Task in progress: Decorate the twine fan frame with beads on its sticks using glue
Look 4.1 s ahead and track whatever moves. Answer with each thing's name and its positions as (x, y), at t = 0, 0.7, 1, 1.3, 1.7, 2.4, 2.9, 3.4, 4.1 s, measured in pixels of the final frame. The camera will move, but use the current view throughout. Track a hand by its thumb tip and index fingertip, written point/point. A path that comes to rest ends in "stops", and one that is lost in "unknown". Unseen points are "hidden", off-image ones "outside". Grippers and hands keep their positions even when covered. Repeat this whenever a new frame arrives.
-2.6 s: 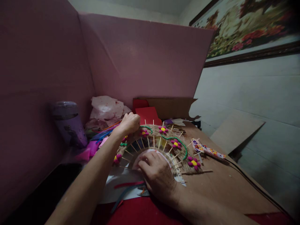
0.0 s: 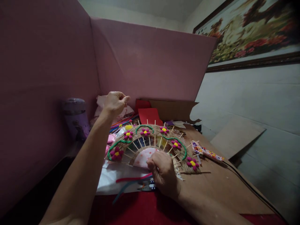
left hand: (127, 99)/(128, 102) (116, 121)/(117, 121) (116, 125)/(116, 124) (116, 126)/(115, 125) (115, 123)/(114, 121) stops
right hand: (150, 162)/(150, 169) (145, 163)/(146, 169) (144, 164)/(146, 170) (144, 165)/(145, 170) (144, 165)/(145, 171) (143, 166)/(143, 171) (142, 167)/(144, 172) (142, 167)/(144, 172) (163, 140)/(171, 127)

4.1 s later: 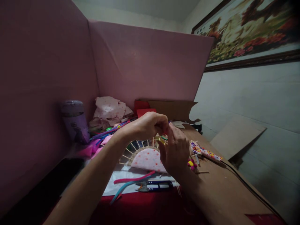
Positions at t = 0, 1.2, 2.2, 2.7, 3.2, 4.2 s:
orange pipe cleaner: (165, 131) (172, 129) (167, 130) (164, 128) (168, 134) (165, 131)
left hand: (160, 130)/(166, 132) (159, 128)/(161, 131) (150, 121)/(153, 123) (143, 113)/(147, 114) (156, 128)/(162, 130) (160, 132)/(161, 134)
right hand: (160, 141)/(167, 127) (177, 132)/(175, 129) (172, 133)/(171, 129) (169, 136)/(169, 131) (167, 136)/(169, 130) (169, 135)/(170, 132)

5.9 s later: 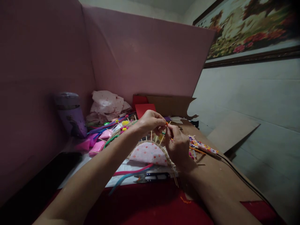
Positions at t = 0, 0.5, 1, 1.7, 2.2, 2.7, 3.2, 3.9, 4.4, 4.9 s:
left hand: (167, 123)/(167, 125) (161, 126)/(162, 128) (168, 124)/(169, 126) (167, 125)/(166, 128) (163, 126)/(164, 127) (167, 125)/(167, 127) (162, 126)/(163, 127) (166, 124)/(167, 126) (162, 125)/(162, 127) (159, 131)/(159, 134)
right hand: (168, 129)/(166, 126) (167, 129)/(165, 127) (170, 129)/(167, 127) (169, 128)/(167, 127) (168, 129)/(165, 128) (168, 129)/(166, 128) (168, 129)/(165, 129) (168, 129)/(166, 129) (168, 131)/(164, 129) (167, 132)/(162, 130)

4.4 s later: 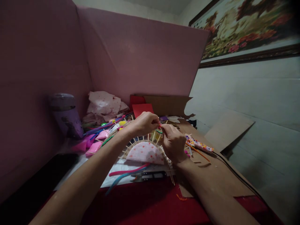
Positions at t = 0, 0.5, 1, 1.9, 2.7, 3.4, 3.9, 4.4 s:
orange pipe cleaner: (160, 125) (159, 125) (162, 124) (162, 125) (162, 125) (165, 123) (164, 125) (166, 122)
left hand: (158, 125)/(158, 127) (155, 130)/(155, 134) (161, 126)/(162, 128) (159, 126)/(161, 128) (158, 126)/(160, 130) (163, 124)/(165, 124) (164, 125)/(162, 127) (167, 122)/(165, 124)

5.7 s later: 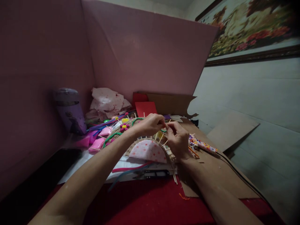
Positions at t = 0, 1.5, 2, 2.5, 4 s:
left hand: (163, 126)/(163, 128) (161, 125)/(163, 126) (164, 125)/(166, 126) (162, 125)/(163, 125) (169, 122)/(167, 122)

